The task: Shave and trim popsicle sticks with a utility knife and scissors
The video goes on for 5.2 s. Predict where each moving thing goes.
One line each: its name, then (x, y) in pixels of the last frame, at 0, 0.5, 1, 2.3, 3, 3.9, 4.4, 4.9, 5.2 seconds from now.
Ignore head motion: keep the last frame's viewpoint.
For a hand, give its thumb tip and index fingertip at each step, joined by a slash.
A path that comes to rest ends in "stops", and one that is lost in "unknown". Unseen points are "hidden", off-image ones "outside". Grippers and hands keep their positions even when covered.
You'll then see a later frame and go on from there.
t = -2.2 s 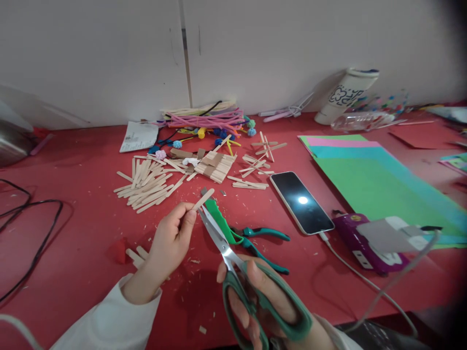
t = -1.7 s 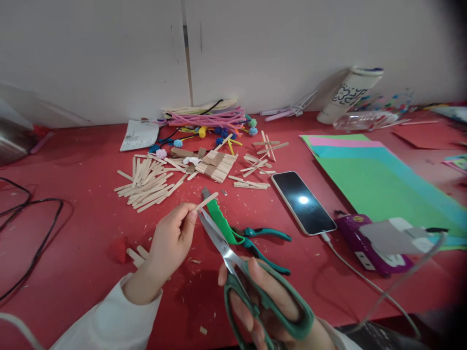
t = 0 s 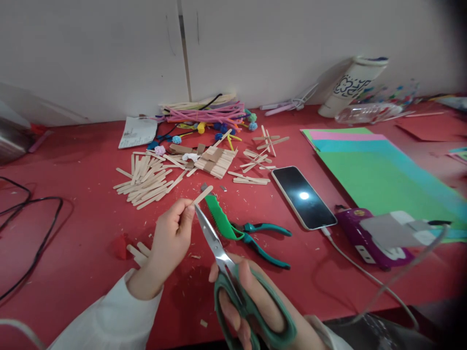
gray-green handled scissors: (230, 272) (228, 270) (230, 269) (229, 269) (230, 272) (242, 196) (253, 201) (258, 201) (258, 201)
green utility knife: (220, 216) (220, 216) (220, 216) (220, 216) (220, 216) (220, 216) (220, 216) (234, 192) (297, 246)
wooden popsicle stick: (198, 199) (198, 198) (201, 201) (202, 202) (202, 202) (185, 200) (202, 229) (208, 236) (222, 252)
left hand: (192, 205)/(195, 214) (192, 205)/(195, 214) (192, 206)/(196, 213) (191, 209)/(199, 212) (191, 208)/(196, 213) (184, 209)/(182, 207) (197, 229)/(189, 242) (203, 236)/(210, 228) (211, 247)/(218, 243)
right hand: (238, 257)/(204, 278) (237, 256)/(204, 281) (240, 254)/(204, 278) (240, 257)/(209, 281) (245, 265)/(208, 289) (253, 210)/(250, 194) (254, 201)/(254, 190) (245, 199)/(238, 186) (302, 257)/(295, 238)

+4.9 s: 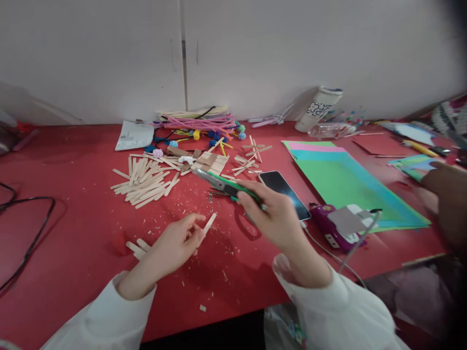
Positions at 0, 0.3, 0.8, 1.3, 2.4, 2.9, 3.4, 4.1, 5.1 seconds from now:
green utility knife: (230, 188) (280, 228) (288, 236) (277, 264) (270, 267) (265, 270) (272, 273) (269, 272) (272, 276)
wooden popsicle stick: (206, 229) (218, 243) (221, 242) (224, 245) stops
left hand: (202, 229)/(208, 222) (209, 238)/(215, 236) (207, 298)/(229, 250) (217, 319)/(232, 253) (213, 323)/(231, 254) (229, 328)/(230, 253) (224, 330)/(232, 254) (225, 330)/(232, 254) (223, 325)/(231, 257)
right hand: (239, 194)/(233, 184) (284, 235)/(278, 222) (258, 226)/(256, 226) (240, 242)/(235, 236) (234, 240)/(228, 238) (229, 237)/(221, 239) (237, 242)/(229, 242) (234, 242)/(226, 243) (234, 245)/(228, 245)

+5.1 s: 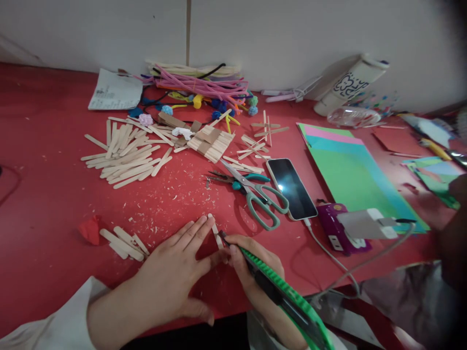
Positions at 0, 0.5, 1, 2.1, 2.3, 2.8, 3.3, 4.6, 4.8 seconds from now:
green utility knife: (272, 285) (274, 279) (279, 285) (271, 284) (274, 277) (280, 285) (275, 280) (286, 289) (293, 294)
left hand: (209, 326)/(224, 252) (210, 329)/(225, 249) (209, 330)/(226, 249) (210, 333)/(225, 247) (211, 336)/(225, 248) (216, 336)/(226, 250) (220, 339)/(227, 249) (211, 337)/(230, 255) (219, 338)/(229, 258)
right hand: (231, 245)/(224, 244) (230, 241)/(222, 240) (233, 245)/(225, 244) (229, 243)/(222, 243) (228, 240)/(220, 244) (235, 245)/(228, 246) (227, 240)/(219, 243) (237, 244)/(229, 244) (244, 248)/(236, 247)

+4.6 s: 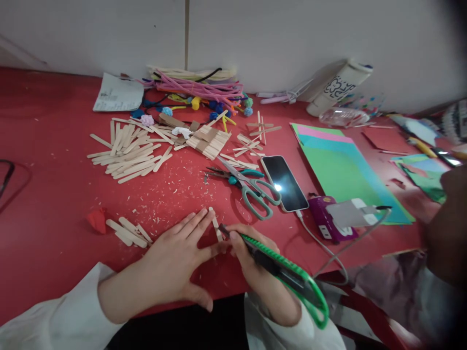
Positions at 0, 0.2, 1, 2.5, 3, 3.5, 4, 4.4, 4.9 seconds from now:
green utility knife: (274, 265) (281, 269) (307, 278) (280, 282) (259, 280) (281, 283) (271, 277) (259, 281) (273, 282)
left hand: (209, 313)/(227, 242) (216, 313)/(225, 245) (218, 253)/(221, 225) (209, 243)/(211, 247) (205, 242)/(208, 251) (204, 245)/(215, 244) (205, 245)/(211, 248) (203, 247)/(207, 253) (204, 246)/(212, 249)
right hand: (232, 229)/(225, 230) (239, 232)/(231, 232) (259, 238)/(250, 235) (236, 246)/(227, 245) (227, 246)/(214, 246) (244, 248)/(237, 247) (235, 248)/(229, 245) (228, 247)/(217, 245) (238, 249)/(230, 248)

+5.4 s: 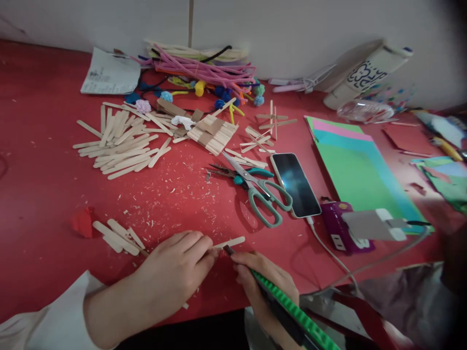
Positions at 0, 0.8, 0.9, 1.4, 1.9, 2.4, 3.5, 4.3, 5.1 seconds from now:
gray-green handled scissors: (253, 184) (253, 184) (253, 184) (253, 184) (253, 184) (253, 184) (253, 184) (253, 184) (246, 203)
green utility knife: (279, 301) (266, 306) (272, 301) (297, 305) (287, 311) (312, 313) (213, 233) (217, 227) (217, 227)
wooden popsicle stick: (225, 245) (223, 246) (224, 245) (226, 245) (225, 244) (226, 246) (204, 170) (207, 181) (180, 166)
left hand: (204, 256)/(213, 256) (205, 258)/(209, 261) (203, 257)/(208, 262) (204, 258)/(216, 253) (201, 258)/(212, 257) (205, 256)/(212, 257) (201, 181)/(198, 178) (205, 183)/(188, 195) (186, 172)/(176, 180)
right hand: (241, 264)/(232, 262) (233, 265)/(220, 262) (233, 261)/(221, 261) (250, 258)/(241, 254) (241, 258)/(229, 259) (260, 259)/(250, 256) (223, 202)/(207, 185) (209, 183)/(214, 193) (242, 193)/(234, 189)

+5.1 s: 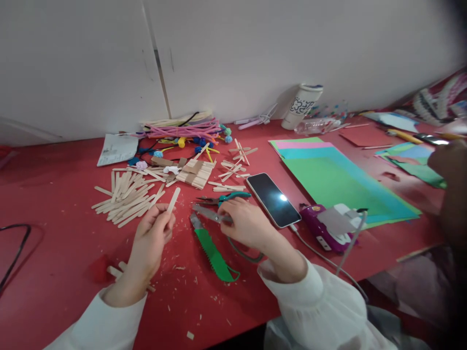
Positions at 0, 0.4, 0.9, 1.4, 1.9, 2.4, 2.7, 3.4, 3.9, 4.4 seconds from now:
green utility knife: (211, 249) (211, 249) (211, 249) (227, 238) (212, 251) (212, 250) (212, 250) (218, 256) stops
wooden popsicle stick: (171, 206) (177, 206) (173, 205) (172, 207) (181, 213) (185, 213) stops
left hand: (175, 209)/(170, 217) (179, 211)/(172, 213) (175, 213)/(170, 214) (176, 211)/(172, 213) (182, 219)/(186, 220) (185, 223)/(189, 220) (184, 224)/(189, 221) (188, 224)/(192, 225) (186, 220)/(189, 225) (187, 224)/(189, 231)
right hand: (227, 217)/(221, 214) (229, 213)/(225, 195) (214, 211)/(213, 209) (219, 223)/(206, 221) (202, 245)/(190, 213) (204, 243)/(187, 212) stops

